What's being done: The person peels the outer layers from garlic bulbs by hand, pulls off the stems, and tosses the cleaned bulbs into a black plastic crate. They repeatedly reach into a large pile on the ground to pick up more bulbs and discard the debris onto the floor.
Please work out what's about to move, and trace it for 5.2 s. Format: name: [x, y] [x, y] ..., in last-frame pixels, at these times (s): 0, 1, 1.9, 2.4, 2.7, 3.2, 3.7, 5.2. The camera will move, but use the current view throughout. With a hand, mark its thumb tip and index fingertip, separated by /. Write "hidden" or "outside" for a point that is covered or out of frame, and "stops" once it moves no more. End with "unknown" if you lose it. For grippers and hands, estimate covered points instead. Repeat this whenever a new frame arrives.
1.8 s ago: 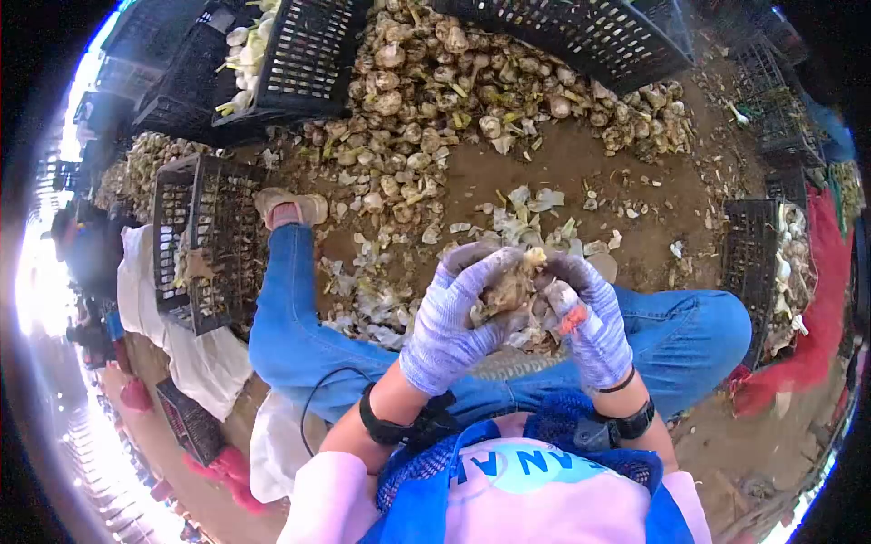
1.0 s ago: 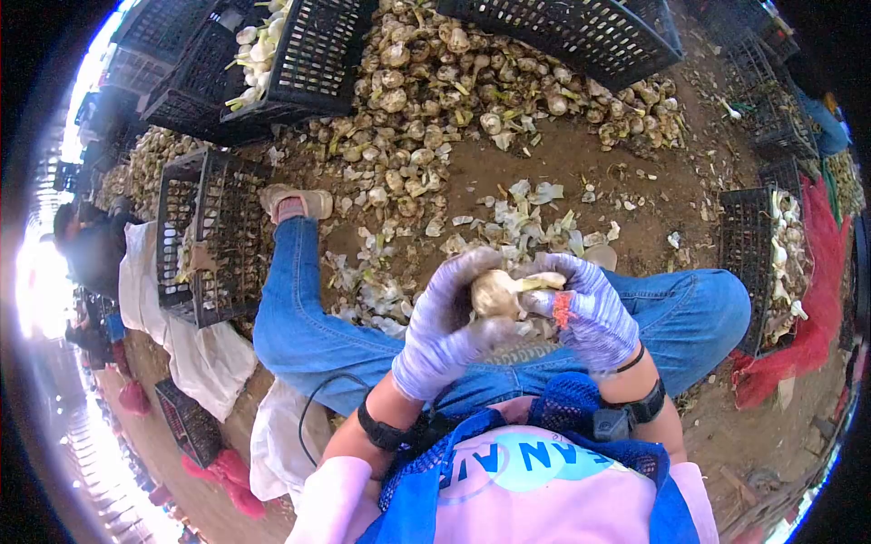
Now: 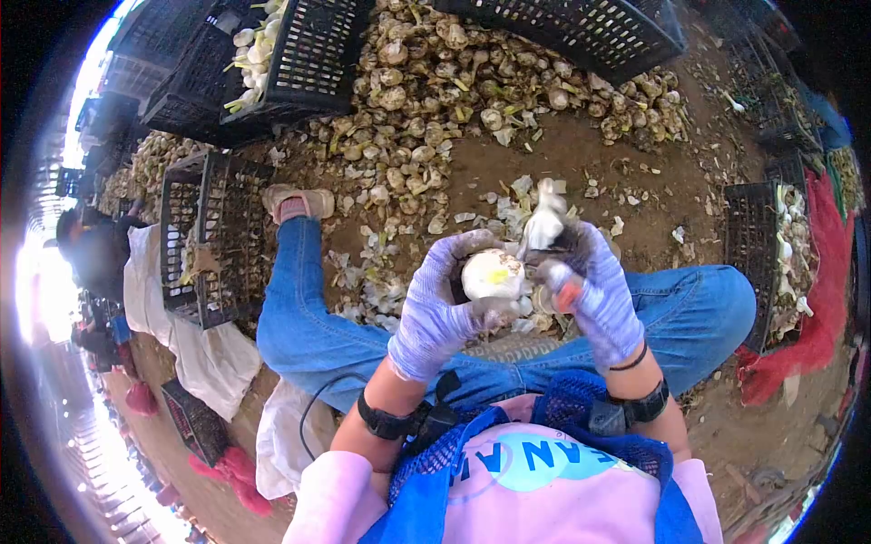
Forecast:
garlic bulb: [491, 276] [464, 238] [248, 6] hidden hidden hidden hidden hidden
garlic bulb: hidden hidden hidden [390, 61] [479, 151] [503, 285] [484, 288] [505, 263]
left hand: [513, 313]/[489, 241] [456, 253]/[455, 235] [289, 50]/[289, 46] [404, 91]/[393, 73] [482, 165]/[468, 130] [513, 309]/[510, 269] [457, 290]/[502, 255] [478, 264]/[488, 218]
right hand: [562, 266]/[557, 233] [574, 255]/[554, 225] [527, 246]/[516, 240] [522, 237]/[518, 224] [531, 225]/[521, 208] [547, 275]/[539, 254] [539, 302]/[535, 268] [628, 224]/[619, 205]

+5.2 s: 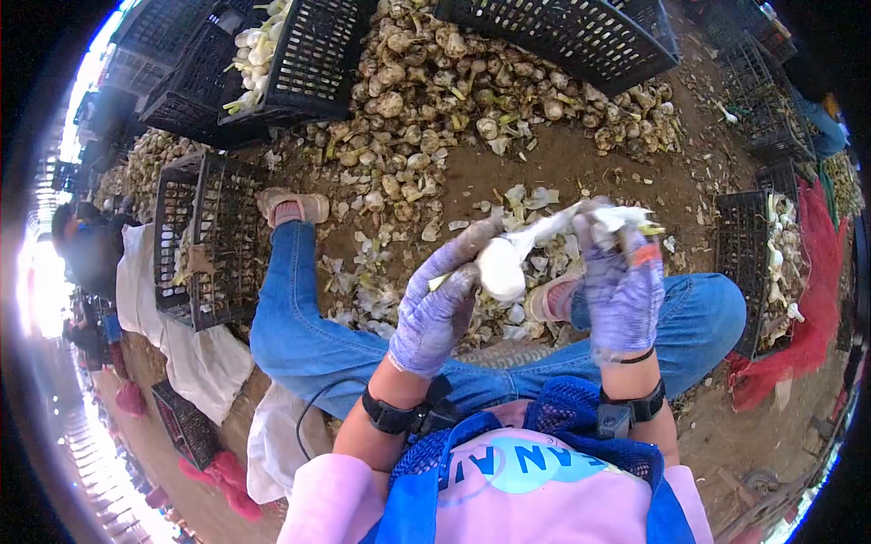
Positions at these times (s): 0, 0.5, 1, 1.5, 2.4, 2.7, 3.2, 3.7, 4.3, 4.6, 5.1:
garlic bulb: [501, 269] [512, 274] [486, 277] [501, 265] [507, 276] [501, 289] [490, 293] [487, 300] [477, 271] [282, 73] hidden
left hand: [475, 270]/[485, 226] [488, 296]/[498, 262] [449, 246]/[497, 242] [499, 269]/[486, 229] [510, 300]/[507, 249] [488, 281]/[502, 257] [478, 263]/[494, 263] [481, 259]/[493, 265] [453, 231]/[470, 241] [250, 86]/[284, 83] [405, 100]/[380, 96]
right hand: [620, 233]/[612, 214] [528, 300]/[533, 259] [567, 267]/[566, 252] [526, 298]/[529, 274] [541, 286]/[528, 284] [530, 301]/[516, 296] [519, 298]/[522, 274] [513, 311]/[508, 285] [510, 288]/[515, 261] [508, 288]/[502, 275] [513, 272]/[512, 256]

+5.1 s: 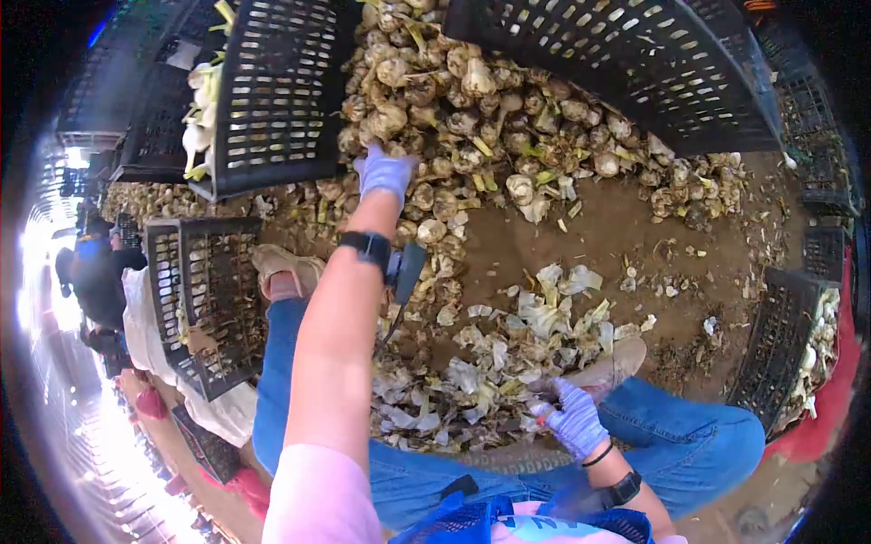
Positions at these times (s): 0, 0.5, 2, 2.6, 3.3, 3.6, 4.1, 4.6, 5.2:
garlic bulb: [382, 136] [462, 312] [506, 518] [512, 497] [509, 508] [477, 460] [480, 497] [491, 489] [147, 129]
left hand: [409, 156]/[376, 146] [484, 346]/[448, 281] outside/[515, 481] [519, 531]/[511, 466] [496, 543]/[519, 481] [440, 488]/[473, 464] [465, 495]/[491, 469] [460, 482]/[480, 459] [220, 159]/[237, 157]
right hand: [535, 416]/[537, 389] [557, 412]/[556, 372] [550, 530]/[555, 507] [539, 523]/[543, 490] [618, 532]/[568, 501] [710, 482]/[689, 443] [529, 538]/[525, 539] [507, 504]/[510, 487] [517, 457]/[519, 444]

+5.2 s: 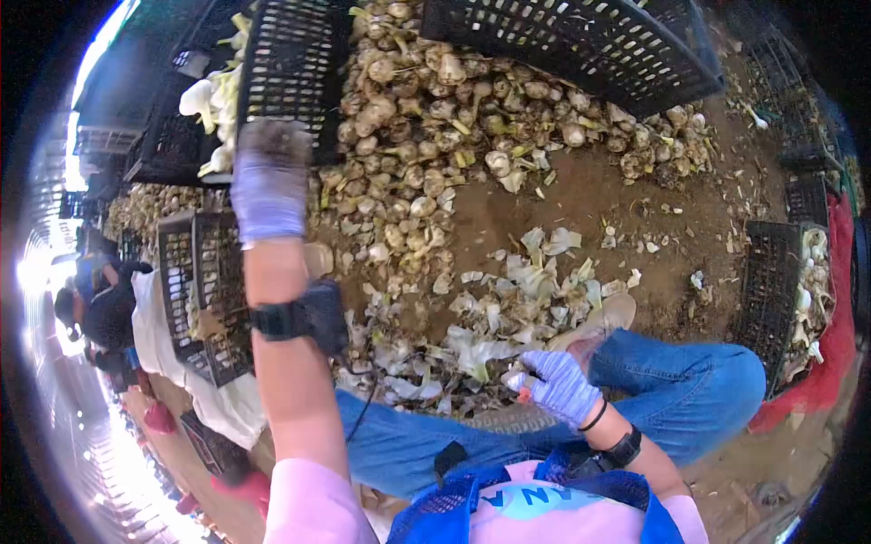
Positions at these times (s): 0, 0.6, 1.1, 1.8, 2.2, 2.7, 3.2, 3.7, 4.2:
garlic bulb: [498, 163] [527, 200] [520, 391] [511, 419] [509, 427] [472, 383] [500, 413] [507, 414] [422, 335]
left hand: [254, 124]/[267, 124] [524, 213]/[506, 186] [529, 416]/[522, 365] [503, 438]/[509, 385] [497, 458]/[488, 441] [425, 416]/[437, 376] [475, 449]/[454, 408] [490, 456]/[468, 432] [392, 356]/[385, 334]
right hand: [511, 384]/[513, 374] [565, 314]/[559, 301] [557, 391]/[552, 363] [558, 434]/[542, 399] [635, 401]/[607, 363] [536, 433]/[573, 398] [531, 455]/[542, 413] [550, 419]/[546, 405] [552, 382]/[543, 363]

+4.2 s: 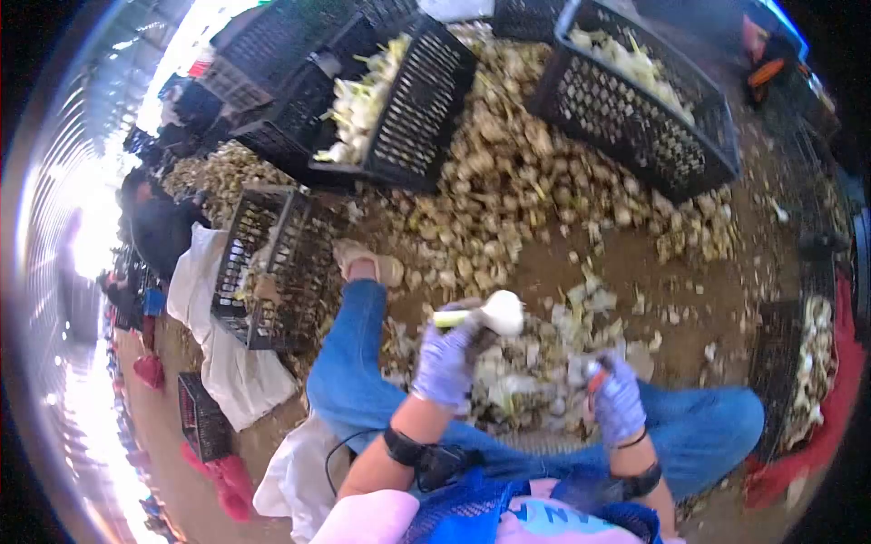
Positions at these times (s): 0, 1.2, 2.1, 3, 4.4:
garlic bulb: hidden [502, 224] [565, 388] [570, 378] [565, 395]
left hand: [477, 319]/[473, 305] [502, 225]/[490, 218] [574, 422]/[572, 354] [543, 358]/[578, 349] [543, 401]/[537, 374]
right hand: [591, 369]/[584, 358] [572, 360]/[576, 342] [596, 397]/[590, 378] [625, 387]/[606, 358] [615, 381]/[601, 370]

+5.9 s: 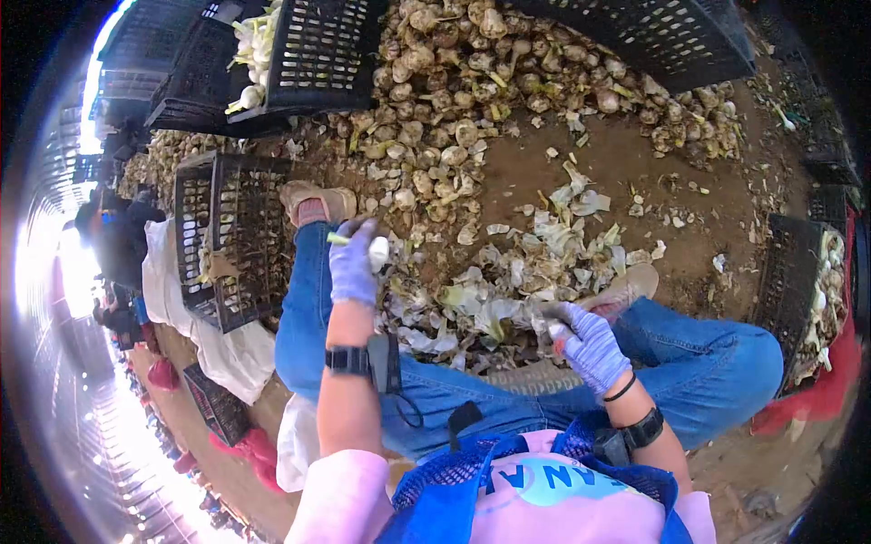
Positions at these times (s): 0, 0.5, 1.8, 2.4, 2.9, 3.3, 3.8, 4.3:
garlic bulb: [376, 252] hidden [501, 432] [506, 419] [492, 448] [507, 431] [517, 425] [495, 432]
garlic bulb: hidden [406, 193] [532, 397] [537, 368] [531, 385] [531, 371] [536, 399] [533, 407]
left hand: [366, 220]/[368, 219] [404, 211]/[401, 186] [552, 461]/[528, 354] [517, 377]/[525, 326] [523, 430]/[534, 348] [538, 413]/[532, 333] [543, 415]/[538, 367] [544, 437]/[542, 373]
right hand: [558, 334]/[549, 308] [564, 306]/[555, 286] [566, 410]/[564, 368] [566, 386]/[582, 341] [620, 369]/[600, 344] [578, 395]/[579, 349] [567, 402]/[563, 379] [566, 417]/[564, 382]

